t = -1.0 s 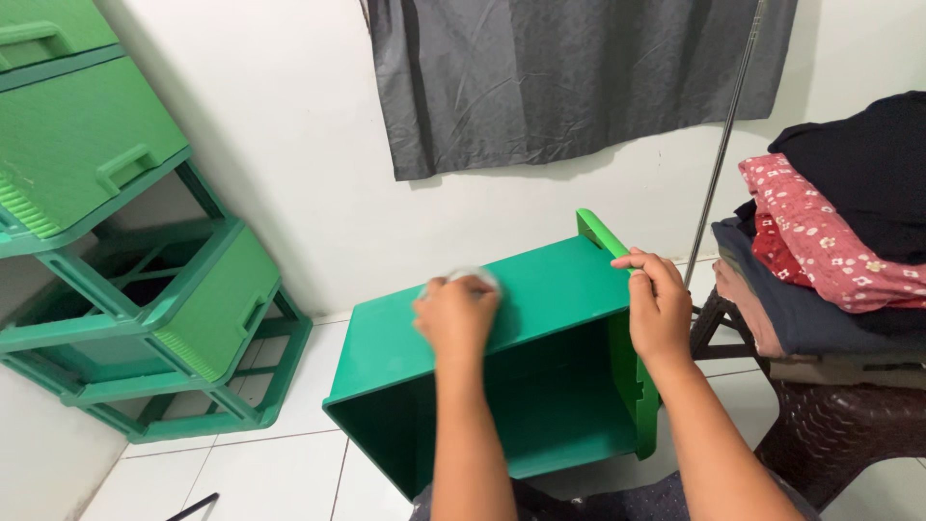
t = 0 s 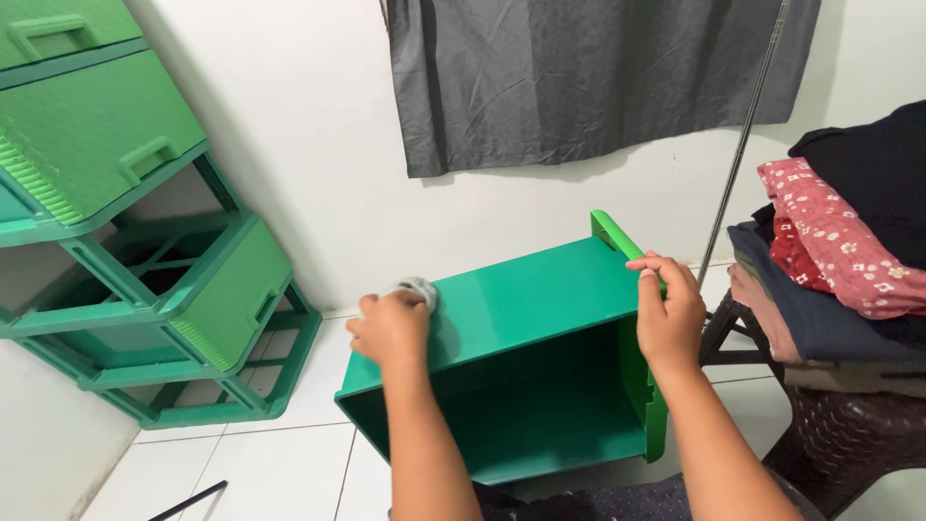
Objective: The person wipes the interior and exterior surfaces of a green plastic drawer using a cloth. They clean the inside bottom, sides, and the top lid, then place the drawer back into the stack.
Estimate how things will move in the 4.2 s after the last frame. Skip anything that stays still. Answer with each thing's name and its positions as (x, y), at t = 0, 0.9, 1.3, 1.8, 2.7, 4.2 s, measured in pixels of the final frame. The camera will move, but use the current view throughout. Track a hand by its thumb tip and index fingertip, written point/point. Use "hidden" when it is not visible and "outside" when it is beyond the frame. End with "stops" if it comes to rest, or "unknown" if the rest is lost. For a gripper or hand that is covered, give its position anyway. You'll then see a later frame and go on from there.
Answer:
green plastic drawer: (509, 362) (509, 359) (508, 360) (523, 373) (499, 305) (550, 335)
small grey cloth: (414, 294) (407, 296) (385, 305) (371, 311) (303, 334) (519, 255)
left hand: (419, 306)/(419, 298) (412, 312)/(409, 300) (384, 313)/(379, 305) (354, 307)/(355, 302) (288, 325)/(291, 319) (550, 275)/(548, 263)
right hand: (648, 271)/(634, 265) (646, 269)/(637, 262) (486, 354)/(488, 325) (501, 322)/(478, 314) (602, 242)/(609, 242) (671, 252)/(693, 250)

